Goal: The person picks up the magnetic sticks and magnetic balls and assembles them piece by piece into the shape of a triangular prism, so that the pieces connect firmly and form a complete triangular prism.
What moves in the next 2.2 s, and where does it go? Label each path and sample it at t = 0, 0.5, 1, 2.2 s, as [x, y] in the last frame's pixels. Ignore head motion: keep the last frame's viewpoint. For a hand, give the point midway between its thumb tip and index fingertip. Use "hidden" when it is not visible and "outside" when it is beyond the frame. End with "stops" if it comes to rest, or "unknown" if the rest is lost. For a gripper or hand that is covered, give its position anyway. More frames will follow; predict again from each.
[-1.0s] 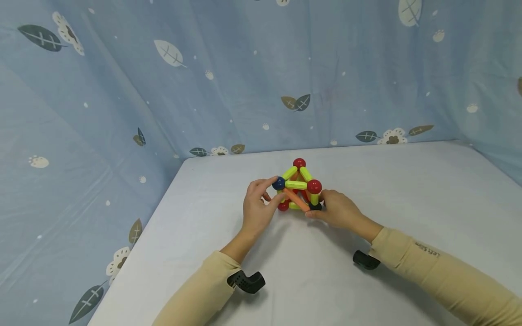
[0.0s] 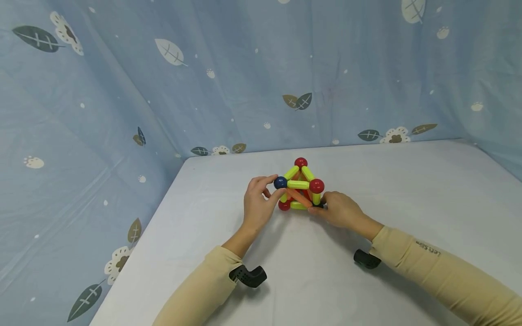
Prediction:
right hand: [316, 210] [316, 211] [318, 210] [325, 186]

